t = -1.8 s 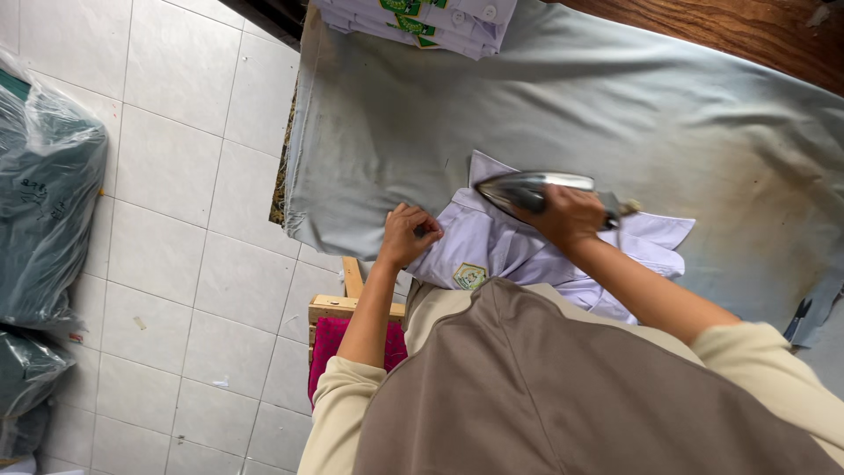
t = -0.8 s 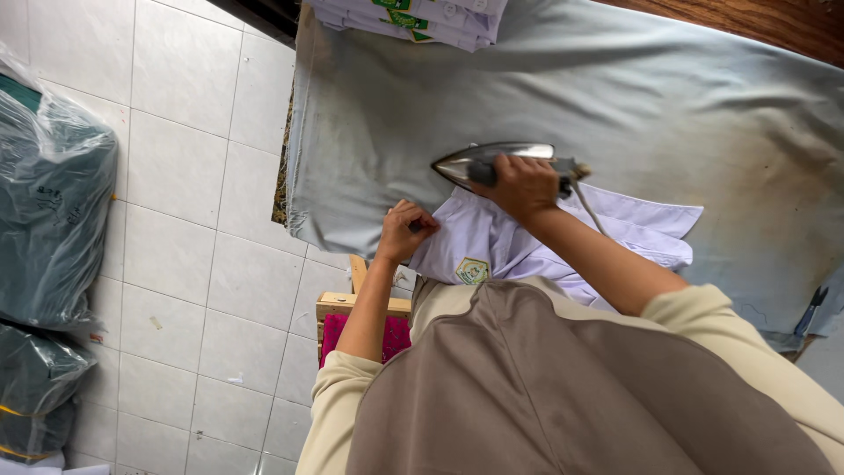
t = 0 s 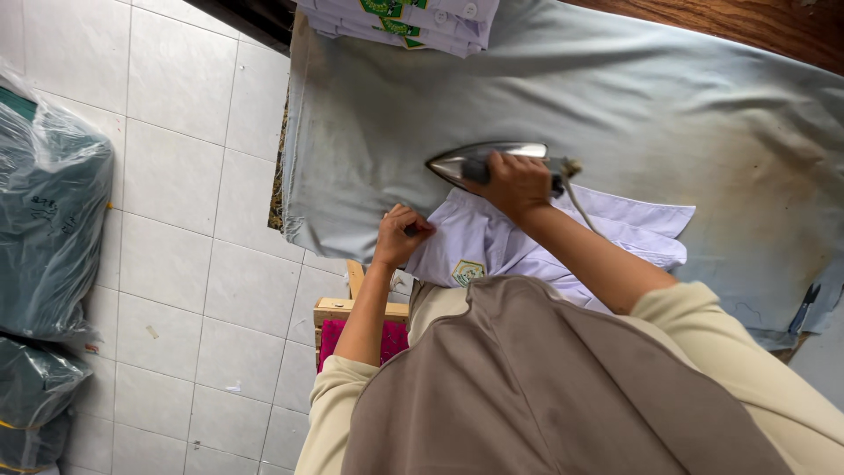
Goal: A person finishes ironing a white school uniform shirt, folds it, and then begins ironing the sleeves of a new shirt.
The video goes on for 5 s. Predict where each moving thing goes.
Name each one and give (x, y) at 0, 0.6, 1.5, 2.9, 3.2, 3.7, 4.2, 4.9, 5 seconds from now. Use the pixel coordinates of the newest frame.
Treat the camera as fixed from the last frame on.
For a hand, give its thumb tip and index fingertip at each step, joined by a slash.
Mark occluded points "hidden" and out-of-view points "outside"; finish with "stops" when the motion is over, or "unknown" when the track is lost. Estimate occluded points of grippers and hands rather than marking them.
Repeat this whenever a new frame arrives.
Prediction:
grey and chrome electric iron: (496, 168) (610, 218) (668, 230) (604, 218) (589, 211) (543, 189) (516, 171) (522, 185) (521, 185)
white school uniform shirt: (534, 251) (544, 251) (552, 255) (553, 259) (546, 254) (543, 255) (538, 251) stops
left hand: (435, 238)/(431, 235) (435, 240)/(430, 237) (449, 212)/(442, 197) (475, 188)/(468, 191) (468, 212)/(458, 198) (442, 223)/(437, 220) stops
right hand: (464, 188)/(496, 176) (580, 236)/(617, 229) (629, 250)/(671, 246) (563, 236)/(601, 230) (551, 232)/(587, 225) (508, 213)/(543, 201) (482, 188)/(515, 175) (488, 208)/(521, 197) (489, 209)/(523, 197)

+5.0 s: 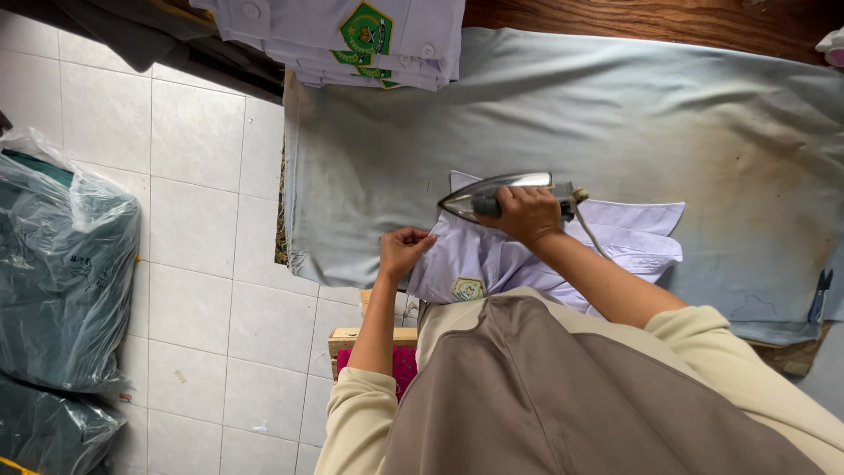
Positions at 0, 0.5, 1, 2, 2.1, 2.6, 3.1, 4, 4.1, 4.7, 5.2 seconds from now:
grey and chrome electric iron: (505, 199) (547, 206) (636, 208) (769, 230) stops
white school uniform shirt: (527, 263) (538, 262) (544, 265) (548, 259) (548, 261) (553, 267) (542, 260) stops
left hand: (437, 244)/(431, 240) (436, 244)/(431, 241) (460, 223)/(441, 207) (483, 232)/(483, 215) (483, 234)/(482, 217) (482, 234)/(473, 233) (481, 217)/(470, 214) (537, 256)/(555, 226) (542, 263)/(568, 234) (542, 269)/(565, 236) (535, 269)/(555, 241)
right hand: (478, 225)/(509, 210) (524, 223)/(553, 216) (608, 224)/(652, 217) (638, 254)/(667, 223) (638, 256)/(662, 227) (670, 261)/(671, 252) (648, 238)/(647, 234) (583, 257)/(600, 216) (584, 265)/(597, 228) (574, 276)/(599, 227) (758, 206)/(793, 216)

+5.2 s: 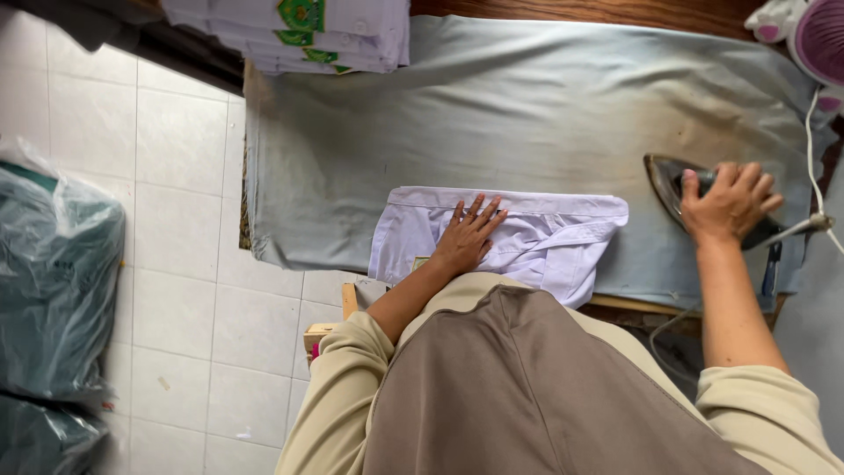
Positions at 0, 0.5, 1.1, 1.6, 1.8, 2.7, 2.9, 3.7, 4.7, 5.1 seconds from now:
grey and chrome electric iron: (705, 202) (706, 192) (571, 201) (525, 193) (500, 188) (457, 192) (470, 200) (446, 184) (524, 197) (510, 179)
white school uniform shirt: (508, 240) (508, 240) (488, 237) (491, 239) (489, 240) (478, 244) (481, 247) (485, 245) (495, 245) (494, 244)
left hand: (491, 248)/(507, 218) (463, 242)/(467, 208) (387, 201)/(381, 201) (392, 207)/(388, 212) (392, 208)/(387, 213) (390, 216)/(384, 215) (390, 216)/(380, 210) (386, 214)/(366, 204) stops
right hand: (692, 174)/(725, 182) (700, 164)/(734, 184) (539, 225)/(577, 212) (490, 208)/(525, 198) (466, 209)/(499, 198) (424, 212)/(452, 199) (439, 224)/(467, 209) (413, 201)/(442, 190) (490, 218)/(520, 210) (474, 202)/(506, 185)

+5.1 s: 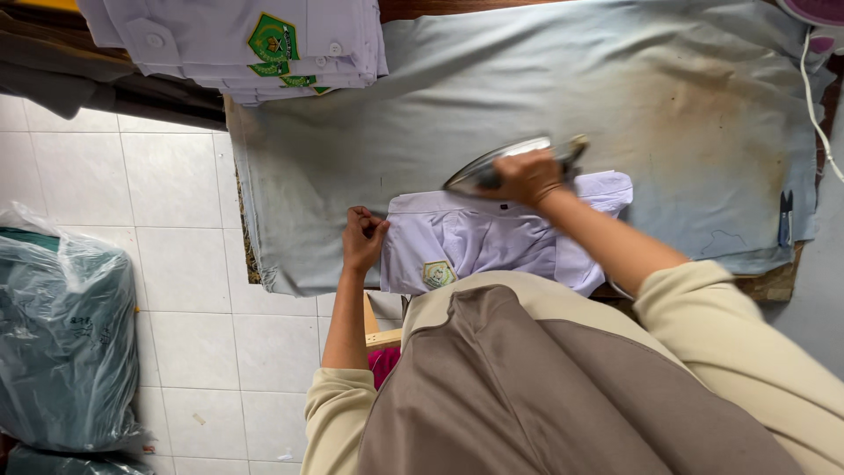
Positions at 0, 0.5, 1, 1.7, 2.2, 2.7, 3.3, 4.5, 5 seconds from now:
grey and chrome electric iron: (509, 173) (729, 145) (742, 146) stops
white school uniform shirt: (501, 237) (514, 235) (510, 251) (334, 347) (287, 456) (343, 297) (325, 275) (283, 232) (230, 242)
left hand: (388, 227)/(370, 221) (398, 232)/(390, 221) (485, 193)/(515, 227) (143, 436)/(149, 425) unknown
right hand: (476, 201)/(506, 180) (705, 129)/(760, 115) (503, 303)/(493, 293) (477, 327)/(464, 316) (572, 312)/(565, 282) (613, 264)/(589, 239) (603, 201)/(618, 201) (507, 190)/(509, 181) (505, 155)/(507, 149)

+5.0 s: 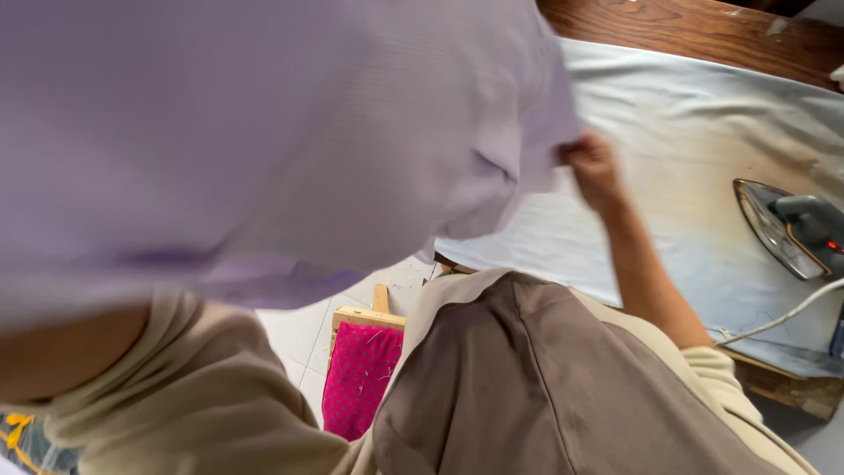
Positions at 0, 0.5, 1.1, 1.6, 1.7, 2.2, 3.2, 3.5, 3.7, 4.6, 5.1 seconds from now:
white school uniform shirt: (316, 139) (531, 160) (527, 172) (522, 170) (522, 170) (522, 170) (522, 170) (517, 176) (523, 176) (523, 173) (528, 170)
right hand: (564, 157)/(568, 152) (802, 128)/(825, 125) (568, 153)/(587, 132) (624, 160)/(628, 156) (610, 159)/(615, 152) (670, 222)/(675, 224) (571, 232)/(578, 233) (533, 250)/(538, 250) (593, 294)/(594, 298) (681, 273)/(691, 295) (697, 155)/(689, 169)

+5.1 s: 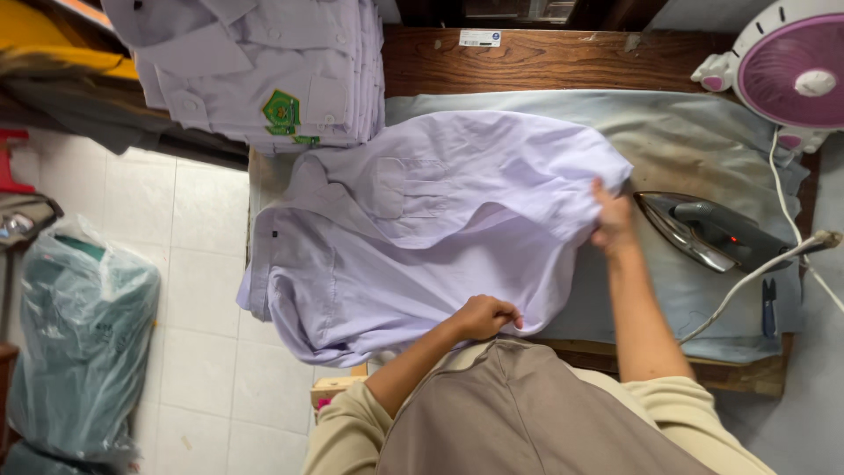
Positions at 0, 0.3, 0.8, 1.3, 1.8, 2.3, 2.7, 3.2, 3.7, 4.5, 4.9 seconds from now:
grey and chrome electric iron: (707, 232) (707, 232) (707, 232) (707, 232) (707, 232) (707, 232) (729, 235) (745, 221) stops
white school uniform shirt: (442, 231) (516, 211) (510, 226) (508, 231) (509, 252) (512, 246) (513, 236) (519, 226) (533, 209) (545, 208) (549, 215)
left hand: (513, 324)/(520, 328) (606, 303)/(624, 306) (400, 292)/(375, 281) (375, 311)/(365, 307) (317, 309)/(318, 310) (349, 277)/(312, 257) (343, 235)/(336, 246) (362, 200)/(355, 181) (530, 229)/(534, 222) (541, 230)/(545, 227) (561, 240)/(582, 233)
right hand: (592, 180)/(593, 189) (744, 50)/(728, 53) (639, 301)/(643, 317) (531, 275)/(537, 268) (680, 367)/(684, 363) (687, 277)/(704, 264) (734, 231)/(751, 226) (668, 241)/(670, 244) (645, 223)/(647, 207) (642, 243)/(644, 247) (678, 375)/(674, 374)

